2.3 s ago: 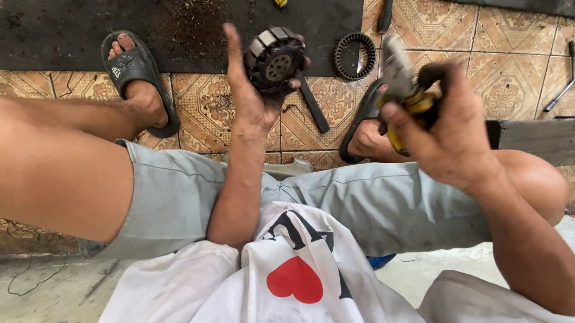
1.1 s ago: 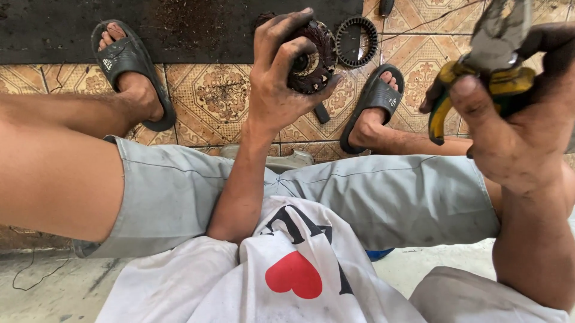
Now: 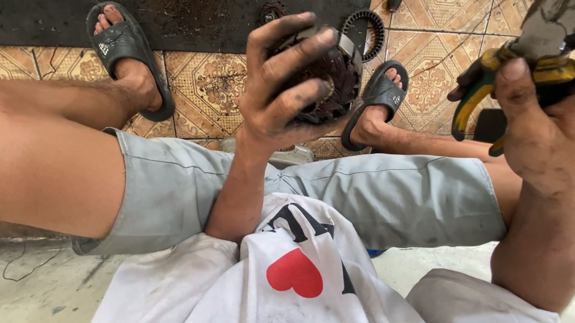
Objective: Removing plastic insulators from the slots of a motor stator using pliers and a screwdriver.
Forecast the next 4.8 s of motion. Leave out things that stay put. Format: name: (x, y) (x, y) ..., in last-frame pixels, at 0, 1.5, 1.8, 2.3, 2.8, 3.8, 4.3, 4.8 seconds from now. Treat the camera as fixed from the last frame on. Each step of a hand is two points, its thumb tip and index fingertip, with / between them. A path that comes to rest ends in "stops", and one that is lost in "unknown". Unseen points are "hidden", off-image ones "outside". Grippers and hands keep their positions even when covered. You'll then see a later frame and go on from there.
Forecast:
round slotted motor core with copper windings: (319, 77) (268, 60) (273, 67) (291, 60) (328, 84) (327, 87) (332, 87) (335, 90)
pliers with yellow and green handles: (530, 61) (413, 155) (411, 155) (412, 151) (409, 148) (405, 149) (411, 142) (416, 143)
left hand: (354, 112)/(319, 89) (215, 48)/(270, 23) (222, 41)/(274, 23) (255, 39)/(308, 23) (358, 113)/(322, 81) (365, 122)/(345, 109) (366, 125)/(351, 105) (370, 123)/(354, 107)
right hand: (507, 62)/(493, 52) (413, 178)/(411, 146) (411, 177)/(412, 147) (411, 174)/(409, 141) (415, 167)/(404, 133) (413, 165)/(399, 133) (408, 159)/(403, 136) (415, 156)/(400, 131)

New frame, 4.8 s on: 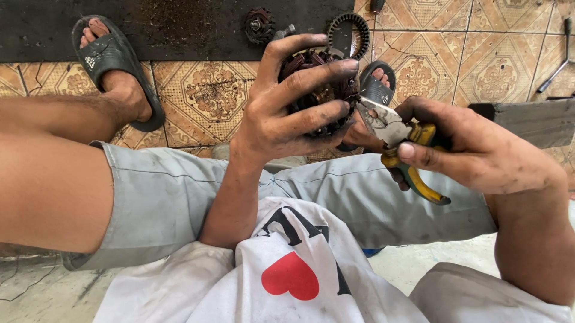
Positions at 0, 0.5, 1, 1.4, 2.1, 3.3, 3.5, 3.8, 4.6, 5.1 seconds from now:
round slotted motor core with copper windings: (319, 92) (308, 88) (315, 99) (324, 110) (266, 110) (252, 73) (249, 68) (248, 66) (308, 115) (304, 117)
pliers with yellow and green handles: (402, 141) (394, 130) (409, 148) (423, 155) (368, 163) (393, 158) (393, 156) (391, 167) (460, 47) (363, 80)
left hand: (355, 124)/(339, 108) (350, 116)/(335, 96) (348, 142)/(339, 116) (349, 152)/(344, 126) (225, 137)/(262, 85) (188, 63)/(255, 29) (188, 54)/(265, 38) (188, 48)/(260, 34) (285, 99)/(331, 89) (284, 100)/(327, 87)
right hand: (402, 154)/(387, 129) (398, 140)/(382, 122) (413, 158)/(400, 135) (427, 168)/(413, 149) (373, 183)/(368, 143) (388, 182)/(386, 139) (387, 180)/(392, 142) (385, 192)/(399, 157) (444, 60)/(457, 42) (367, 79)/(374, 63)

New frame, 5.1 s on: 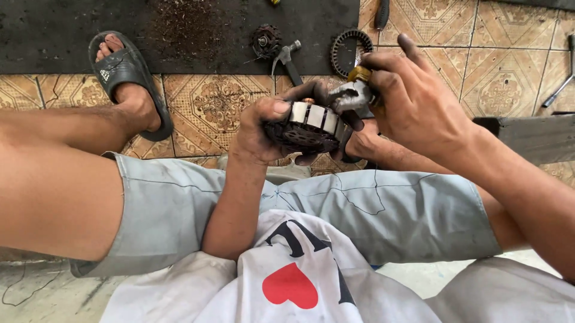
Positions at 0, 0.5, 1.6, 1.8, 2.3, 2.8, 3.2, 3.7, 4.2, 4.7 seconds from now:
round slotted motor core with copper windings: (305, 127) (305, 127) (317, 118) (318, 105) (311, 90) (288, 81) (293, 86) (294, 85) (302, 80) (287, 67)
pliers with yellow and green handles: (364, 92) (360, 96) (390, 125) (396, 118) (375, 119) (374, 131) (379, 128) (380, 131) outside outside
left hand: (286, 110)/(328, 98) (280, 114)/(326, 99) (304, 117)/(335, 96) (315, 108)/(330, 82) (290, 71)/(311, 59) (259, 61)/(290, 49) (272, 76)/(277, 43) (276, 78)/(288, 54) (309, 64)/(309, 64) (288, 55)/(287, 45)
right hand: (368, 91)/(374, 76) (363, 95)/(370, 84) (389, 145)/(391, 105) (387, 145)/(396, 109) (376, 146)/(375, 124) (362, 157)/(370, 122) (372, 151)/(376, 131) (386, 148)/(372, 131) outside outside

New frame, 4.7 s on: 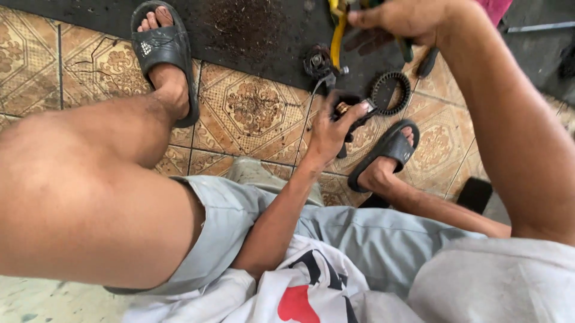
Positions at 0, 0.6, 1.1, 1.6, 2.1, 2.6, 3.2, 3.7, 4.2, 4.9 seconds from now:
round slotted motor core with copper windings: (355, 113) (347, 109) (344, 111) (372, 157) (390, 150) (383, 139) (384, 151) (390, 158) stops
pliers with yellow and green handles: (346, 13) (368, 67) (428, 78) (442, 161) (443, 184) (428, 193) (428, 176) (429, 182) (432, 177) (420, 175)
left hand: (365, 107)/(357, 90) (351, 109)/(330, 54) (340, 116)/(329, 57) (389, 178)/(392, 122) (406, 176)/(409, 129) (406, 160)/(402, 117) (391, 172)/(418, 138) (391, 176)/(423, 147) (384, 169)/(422, 141) (405, 178)/(407, 116)
right hand: (352, 18)/(358, 18) (384, 80)/(390, 57) (418, 110)/(417, 72) (428, 182)/(438, 160) (428, 221)/(442, 182) (421, 214)/(414, 176) (427, 195)/(435, 173) (416, 201)/(433, 191) (416, 194)/(444, 181) (411, 192)/(420, 162)

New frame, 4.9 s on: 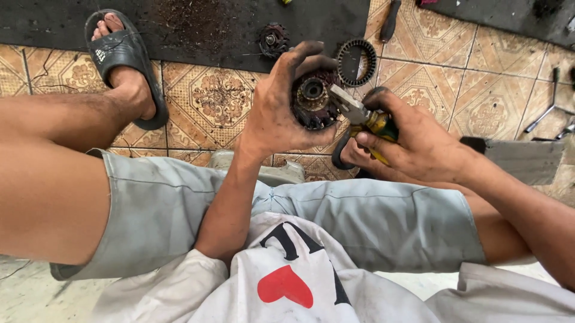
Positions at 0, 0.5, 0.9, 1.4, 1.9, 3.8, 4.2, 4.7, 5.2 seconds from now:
round slotted motor core with copper windings: (315, 97) (298, 75) (255, 65) (232, 60) (227, 62) (191, 72) (194, 78) (225, 70) (284, 104)
pliers with yellow and green handles: (368, 121) (346, 96) (298, 76) (287, 82) (277, 87) hidden outside (350, 10) outside
left hand: (342, 121)/(317, 48) (269, 53)/(289, 26) (233, 55)/(245, 32) (220, 55)/(206, 31) (226, 58)/(200, 32) (168, 53)/(172, 54) (165, 58)/(167, 60) (188, 65)/(210, 59) (279, 82)/(278, 97)
right hand: (362, 140)/(368, 109) (346, 120)/(358, 96) (289, 98)/(302, 79) (278, 96)/(288, 80) (272, 104)/(276, 79) outside (264, 14)/(275, 10) (348, 26)/(354, 22) (450, 7)/(451, 1)

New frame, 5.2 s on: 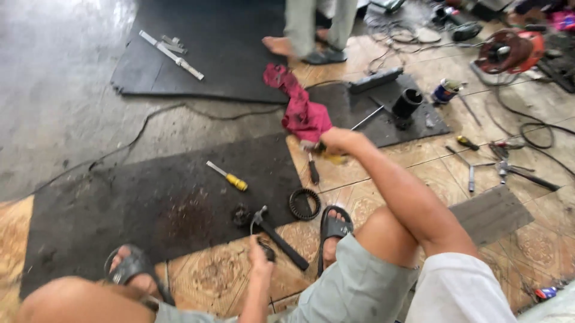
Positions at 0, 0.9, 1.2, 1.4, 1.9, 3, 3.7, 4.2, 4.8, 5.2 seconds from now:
round slotted motor core with copper windings: (265, 252) (272, 262) (271, 263) (268, 259) (263, 250) (228, 234) (238, 223) (237, 224) (235, 213) (238, 213)
pliers with yellow and green handles: (322, 149) (328, 153) (354, 63) (345, 41) (274, 92) (329, 157) (350, 153) (349, 154) (340, 120) hidden
left hand: (254, 237)/(259, 249) (263, 247)/(267, 255) (262, 250)/(265, 256) (259, 249)/(262, 255) (247, 241)/(255, 247) (207, 241)/(220, 223) (216, 224)/(238, 204) (216, 226)/(237, 204) (212, 222)/(227, 202) (206, 217)/(228, 195)
right hand: (332, 155)/(331, 152) (337, 153)/(334, 149) (353, 73)/(353, 56) (365, 49)/(354, 45) (289, 89)/(278, 83) (336, 160)/(334, 160) (362, 155)/(349, 143) (361, 158)/(349, 150) (343, 123)/(344, 122) unknown

